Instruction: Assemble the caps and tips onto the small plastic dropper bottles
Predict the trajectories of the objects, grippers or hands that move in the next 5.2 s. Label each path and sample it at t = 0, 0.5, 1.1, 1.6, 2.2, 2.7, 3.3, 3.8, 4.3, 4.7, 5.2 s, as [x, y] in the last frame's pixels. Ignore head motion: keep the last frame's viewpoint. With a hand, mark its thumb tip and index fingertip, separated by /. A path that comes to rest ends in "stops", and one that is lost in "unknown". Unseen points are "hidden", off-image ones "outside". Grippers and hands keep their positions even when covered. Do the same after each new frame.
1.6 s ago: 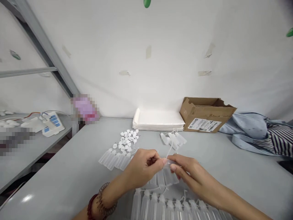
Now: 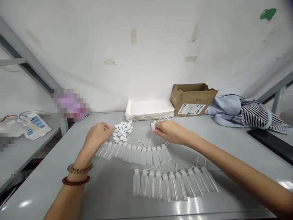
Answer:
small white bottle cap: hidden [126, 126] [148, 136] [158, 141] [158, 142] [159, 142] [160, 143] [159, 147] [161, 145] [160, 146] [162, 150]
left hand: [111, 129]/[111, 132] [129, 126]/[128, 127] [150, 136]/[147, 132] [159, 141]/[158, 138] [160, 142]/[157, 142] [160, 144]/[158, 143] [159, 141]/[160, 134] [160, 143]/[157, 133] [160, 141]/[158, 154] [161, 148]/[164, 149] [163, 153]/[166, 155]
right hand: [153, 130]/[159, 134] [169, 164]/[157, 146] [167, 156]/[160, 140] [167, 163]/[159, 148] [169, 156]/[164, 154] [169, 163]/[161, 163] [166, 159]/[171, 162] [168, 158]/[177, 154] [176, 152]/[174, 160] [173, 152]/[172, 152] [173, 154]/[178, 152]

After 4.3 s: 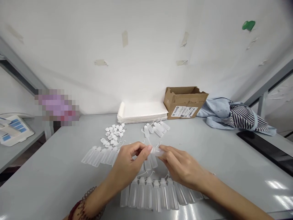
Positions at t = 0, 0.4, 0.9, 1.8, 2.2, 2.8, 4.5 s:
small translucent dropper bottle: [159, 153] [160, 152] [161, 157] [175, 121] [167, 124] hidden hidden
bunch of capped dropper bottles: [159, 129] [159, 129] [159, 129] [159, 129] [160, 129] [179, 127] [180, 127]
left hand: [150, 146]/[148, 160] [152, 153]/[155, 153] [153, 158]/[157, 161] [146, 126]/[143, 124] [159, 128]/[152, 121] [183, 132]/[179, 128] unknown
right hand: [167, 157]/[165, 165] [164, 157]/[164, 157] [165, 159]/[169, 157] [174, 120]/[178, 122] [166, 125]/[168, 119] [179, 125]/[179, 123] [155, 164]/[150, 153]

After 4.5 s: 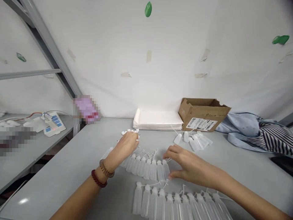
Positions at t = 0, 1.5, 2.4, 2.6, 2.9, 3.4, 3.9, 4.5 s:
small translucent dropper bottle: [166, 169] [171, 167] [173, 153] [173, 152] [174, 155] [177, 160] stops
small white bottle cap: hidden [164, 154] [165, 152] [165, 152] [166, 154] [168, 158] [169, 159] [168, 161]
right hand: [169, 176]/[164, 163] [176, 182]/[165, 155] [189, 157]/[174, 151] [186, 157]/[175, 148] [181, 157]/[174, 154] [178, 152]/[187, 167] [177, 152]/[185, 167] [182, 155]/[180, 166]

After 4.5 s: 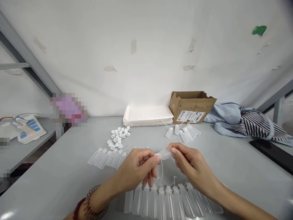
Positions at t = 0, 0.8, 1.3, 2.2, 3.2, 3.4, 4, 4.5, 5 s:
small translucent dropper bottle: [165, 155] [164, 156] [166, 161] [174, 129] [171, 130] stops
small translucent dropper bottle: [152, 168] [152, 168] [152, 168] [152, 168] [152, 168] [152, 168] [153, 159] [156, 160] [154, 151]
left hand: [160, 157]/[158, 170] [160, 159]/[156, 171] [155, 164]/[159, 159] [127, 135]/[131, 132] [132, 137]/[135, 138] [133, 136]/[136, 137] [147, 173]/[152, 180] [158, 172]/[156, 180] [159, 168]/[167, 170]
right hand: [170, 149]/[169, 159] [170, 152]/[167, 159] [166, 163]/[167, 171] [174, 129]/[178, 132] [170, 138]/[176, 139] [152, 168]/[149, 155] [156, 152]/[152, 160] [160, 150]/[158, 156] [163, 153]/[159, 156]

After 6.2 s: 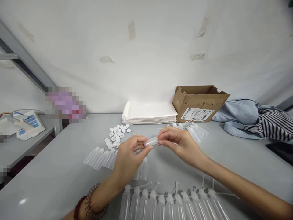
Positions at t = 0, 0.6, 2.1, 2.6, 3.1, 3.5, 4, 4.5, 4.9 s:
small translucent dropper bottle: [152, 142] [151, 143] [152, 140] [151, 139] [151, 144] [156, 148] stops
small white bottle cap: hidden hidden hidden hidden hidden hidden [127, 129] [152, 138] [155, 141]
left hand: [150, 146]/[149, 142] [151, 148]/[149, 136] [151, 147]/[151, 140] [151, 146]/[149, 139] [154, 150]/[153, 143] [159, 154]/[162, 150] [128, 136]/[131, 141] [154, 139]/[154, 137] [158, 139]/[158, 138]
right hand: [160, 141]/[158, 144] [166, 150]/[157, 154] [176, 158]/[169, 163] [158, 133]/[154, 130] [149, 144]/[148, 144] [152, 153]/[147, 150] [153, 145]/[154, 150] [152, 149]/[152, 151] [153, 151]/[152, 150]

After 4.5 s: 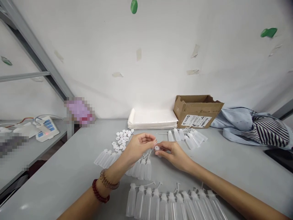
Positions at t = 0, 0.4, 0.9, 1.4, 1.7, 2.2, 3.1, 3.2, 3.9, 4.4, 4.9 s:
small translucent dropper bottle: [157, 150] [159, 149] [159, 148] [158, 142] [159, 142] [159, 147] [155, 148] [157, 147] [157, 151] [158, 151] [160, 154]
small white bottle cap: [155, 141] [158, 143] [155, 146] [152, 141] [150, 141] [153, 146] [152, 147] [151, 147] [152, 149] [155, 153] [156, 153]
left hand: [156, 142]/[157, 140] [160, 142]/[160, 142] [158, 144]/[160, 144] [155, 143]/[156, 140] [152, 142]/[151, 140] [155, 144]/[153, 145] [152, 144]/[152, 155] [152, 147]/[154, 153] [154, 150]/[155, 158] [155, 150]/[150, 164] [152, 156]/[158, 157]
right hand: [155, 152]/[155, 154] [156, 153]/[154, 153] [157, 152]/[155, 152] [157, 146]/[152, 141] [157, 144]/[154, 142] [158, 150]/[153, 141] [154, 145]/[157, 139] [154, 144]/[157, 140] [157, 142]/[157, 146] [155, 146]/[155, 150] [152, 144]/[161, 155]

